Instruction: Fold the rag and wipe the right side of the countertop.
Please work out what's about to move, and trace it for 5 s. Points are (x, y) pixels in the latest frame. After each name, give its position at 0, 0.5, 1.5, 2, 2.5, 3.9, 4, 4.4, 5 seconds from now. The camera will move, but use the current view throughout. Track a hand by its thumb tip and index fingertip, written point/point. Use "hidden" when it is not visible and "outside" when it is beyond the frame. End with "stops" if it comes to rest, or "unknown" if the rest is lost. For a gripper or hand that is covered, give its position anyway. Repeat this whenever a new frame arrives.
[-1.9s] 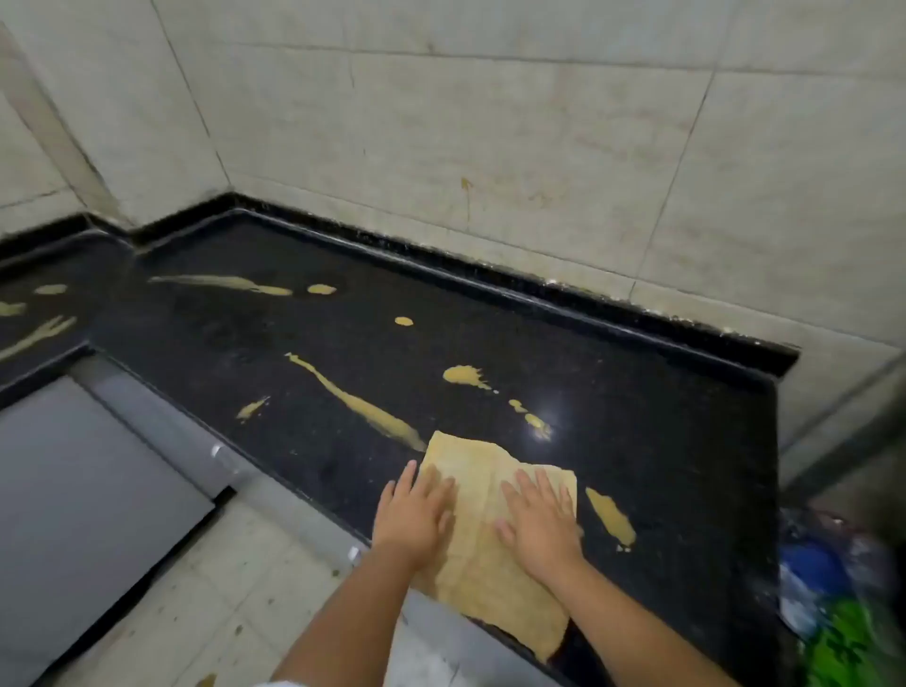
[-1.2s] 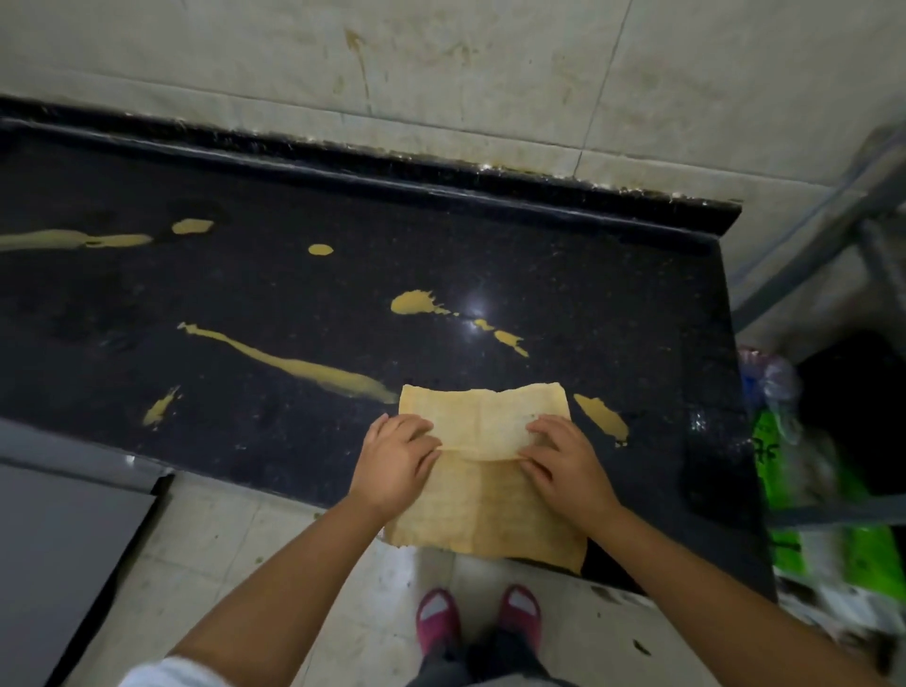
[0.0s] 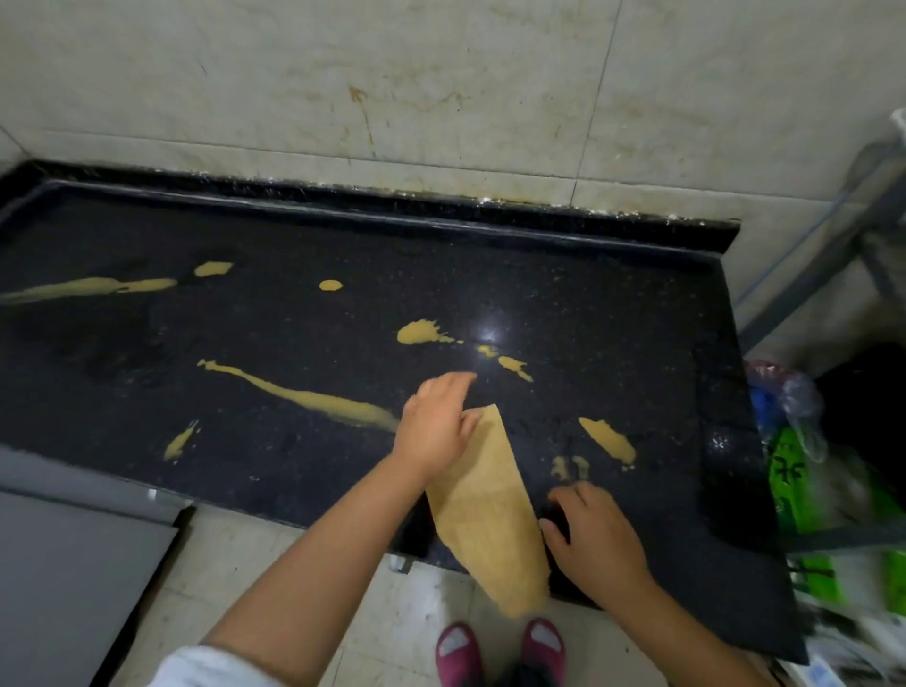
yellow rag: (487, 507) (482, 506) (520, 466) (534, 506) (633, 518) (591, 436) (575, 473) (637, 432) (579, 449)
left hand: (472, 406)/(468, 372) (456, 548)/(449, 511) (487, 454)/(481, 446) (449, 495)/(445, 488) (464, 480)/(457, 490) (469, 482)/(461, 478) (469, 482)/(460, 474) (467, 481)/(460, 469) (468, 480)/(460, 466)
right hand: (534, 546)/(544, 524) (519, 481)/(498, 454) (569, 454)/(556, 451) (508, 528)/(507, 494) (593, 492)/(604, 470) (558, 417)/(568, 387) (541, 469)/(539, 438) (599, 417)/(612, 386) (547, 434)/(555, 403)

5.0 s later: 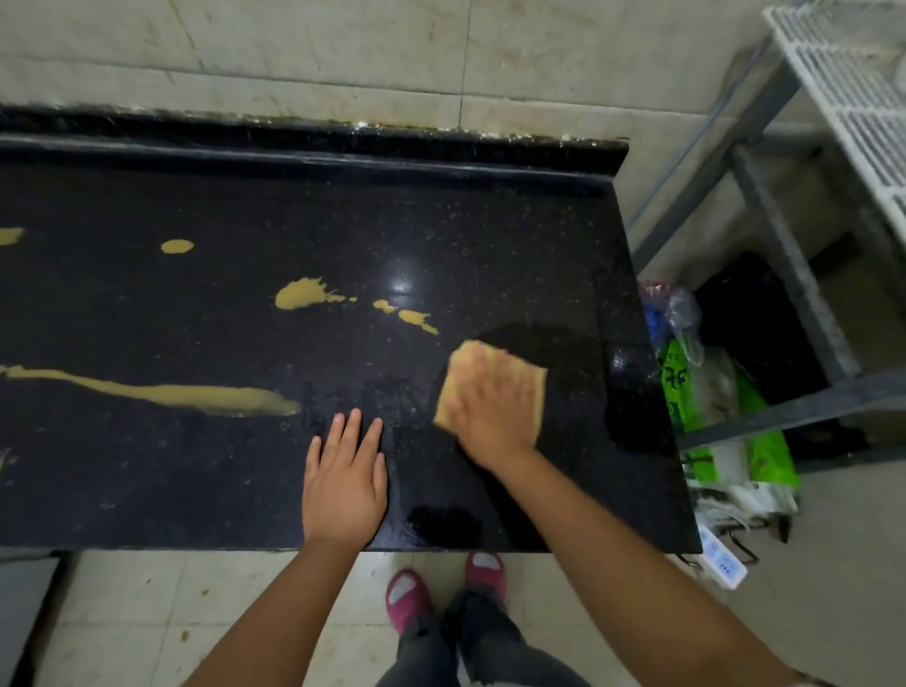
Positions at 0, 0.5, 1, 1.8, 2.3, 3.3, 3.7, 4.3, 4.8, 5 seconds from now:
yellow rag: (493, 397) (542, 385) (572, 407) (429, 458) (612, 321) (510, 377) (502, 269) (487, 261) (565, 297) (447, 307)
left hand: (378, 452)/(370, 437) (380, 451)/(373, 432) (339, 465)/(334, 469) (329, 472)/(323, 473) (426, 390)/(387, 365) (434, 389)/(386, 360) (419, 385)/(385, 361) (379, 436)/(358, 424) (392, 432)/(359, 414) (397, 425)/(361, 403)
right hand: (458, 387)/(464, 352) (506, 372)/(518, 337) (529, 389)/(546, 360) (390, 463)/(392, 431) (581, 307)/(593, 278) (486, 400)/(459, 375) (468, 271)/(464, 242) (454, 266)/(447, 240) (530, 302)/(518, 278) (420, 318)/(407, 283)

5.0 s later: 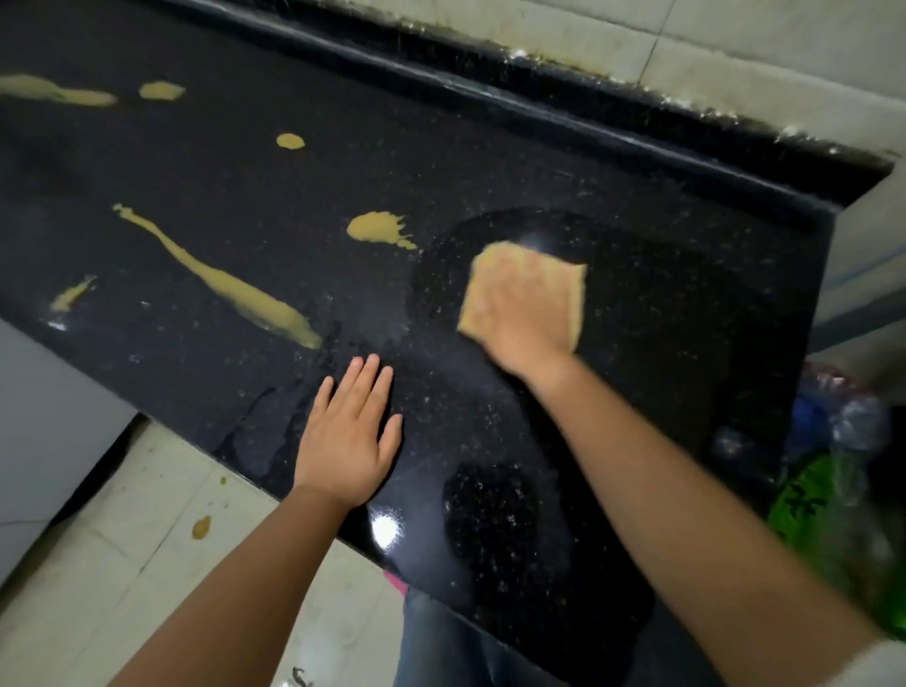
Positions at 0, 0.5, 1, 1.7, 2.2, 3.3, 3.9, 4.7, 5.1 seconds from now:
yellow rag: (524, 300) (772, 338) (636, 316) (599, 205) (655, 218) (479, 255) (433, 226) (299, 347) (495, 355)
left hand: (400, 409)/(384, 367) (475, 349)/(453, 335) (536, 319)/(526, 271) (528, 319)/(513, 296) (532, 308)/(520, 265) (424, 340)/(413, 315) (179, 346)/(170, 320) (175, 325)/(181, 293) (168, 333)/(183, 297)
right hand: (486, 300)/(490, 255) (736, 313)/(750, 283) (595, 316)/(578, 278) (559, 199)/(561, 165) (613, 214)/(611, 182) (440, 256)/(429, 220) (389, 215)/(404, 183) (256, 337)/(288, 308) (458, 322)/(500, 300)

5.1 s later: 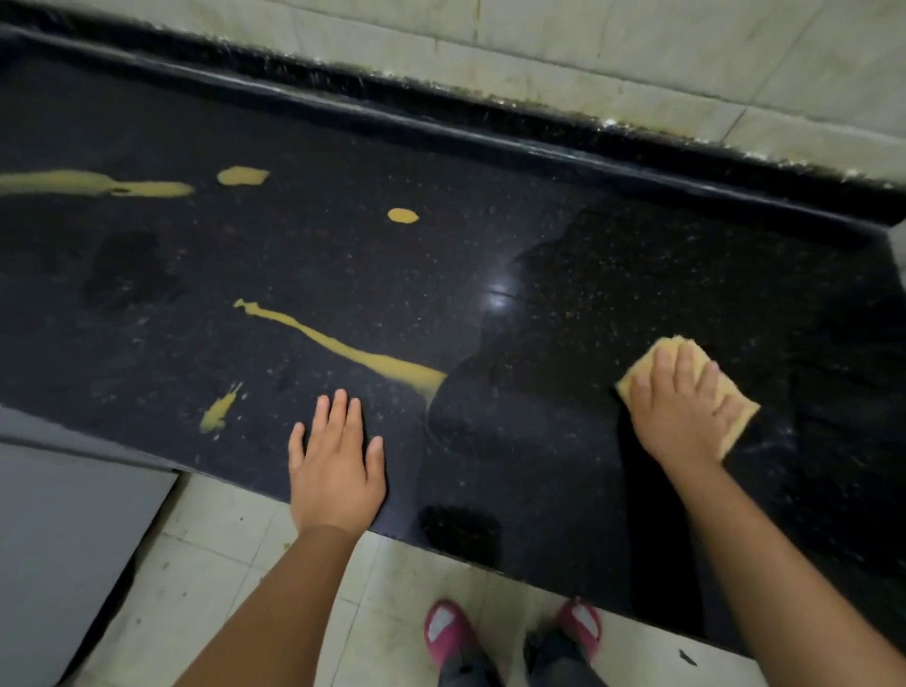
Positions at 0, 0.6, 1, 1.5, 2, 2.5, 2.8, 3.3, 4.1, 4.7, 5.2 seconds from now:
yellow rag: (685, 398) (637, 455) (491, 446) (504, 412) (667, 414) (578, 491) (659, 354) (530, 362) (508, 268) (531, 193) (618, 229)
left hand: (373, 434)/(350, 391) (370, 425)/(348, 384) (369, 424)/(348, 381) (369, 420)/(349, 383) (367, 418)/(350, 381) (371, 424)/(352, 389) (370, 428)/(351, 395) (370, 433)/(352, 422) (380, 240)/(347, 218) (374, 233)/(344, 211) (374, 235)/(342, 211)
right hand: (644, 372)/(665, 345) (589, 450)/(579, 408) (449, 442)/(443, 403) (458, 414)/(470, 385) (624, 402)/(630, 358) (537, 494)/(524, 457) (617, 340)/(629, 306) (488, 372)/(478, 342) (475, 265)/(465, 258) (496, 178)/(508, 158) (579, 216)/(596, 197)

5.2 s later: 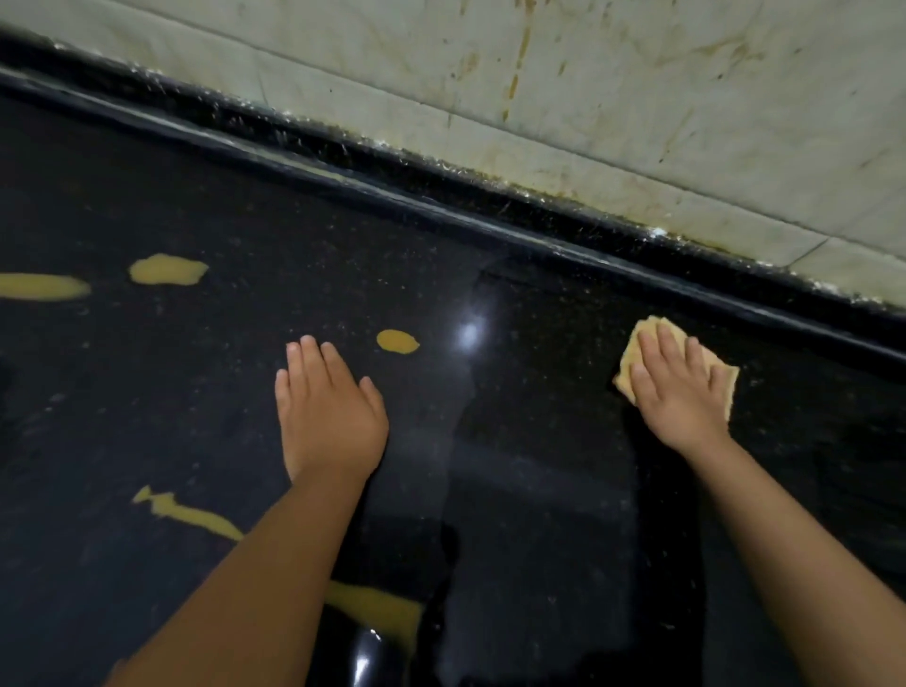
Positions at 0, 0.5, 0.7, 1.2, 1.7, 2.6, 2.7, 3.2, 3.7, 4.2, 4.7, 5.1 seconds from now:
yellow rag: (677, 374) (529, 411) (622, 409) (402, 336) (536, 305) (432, 371) (437, 435) (472, 269) (444, 431) (432, 472) outside (363, 686)
left hand: (357, 374)/(313, 334) (355, 367)/(321, 351) (310, 323)/(294, 306) (279, 334)/(269, 287) (281, 334)/(271, 287) (281, 335)/(273, 288) (281, 335)/(273, 288) (271, 336)/(274, 286) (284, 337)/(273, 295) (283, 339)/(272, 292) outside outside
right hand: (629, 354)/(642, 322) (480, 419)/(478, 375) (575, 403)/(593, 358) (355, 329)/(356, 290) (494, 288)/(511, 257) (375, 370)/(393, 323) (387, 431)/(395, 402) (432, 249)/(450, 222) (399, 435)/(399, 405) (378, 478)/(392, 434) outside/(458, 660) outside/(285, 630)

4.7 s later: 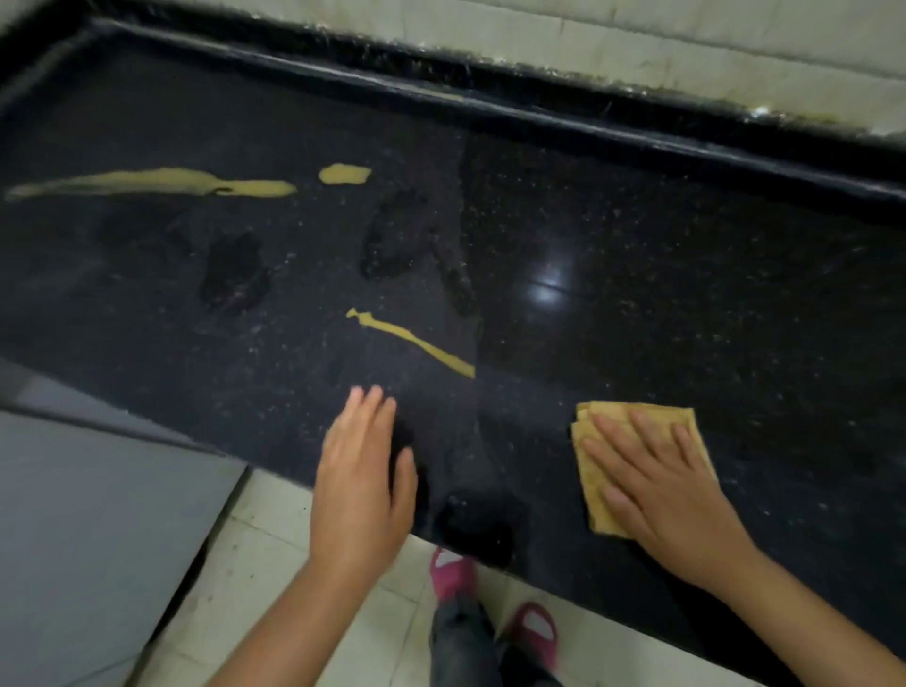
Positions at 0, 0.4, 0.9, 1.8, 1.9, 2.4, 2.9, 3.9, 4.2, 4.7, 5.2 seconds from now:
yellow rag: (643, 470) (510, 430) (637, 423) (345, 417) (361, 440) (356, 410) (512, 346) (363, 386) (544, 396) (401, 475) (444, 243)
left hand: (405, 439)/(386, 406) (432, 502)/(416, 481) (436, 508)/(413, 472) (251, 365)/(269, 340) (252, 365)/(269, 345) (255, 367)/(271, 351) (258, 370)/(271, 363) (234, 355)/(254, 321) (240, 354)/(254, 322) (248, 358)/(256, 329) (244, 342)/(257, 357)
right hand: (599, 465)/(577, 428) (462, 441)/(452, 401) (587, 420)/(586, 370) (300, 398)/(324, 394) (320, 423)/(339, 408) (313, 390)/(344, 384) (468, 322)/(507, 292) (313, 390)/(337, 365) (498, 375)/(530, 343) (359, 480)/(366, 436) (401, 237)/(419, 208)

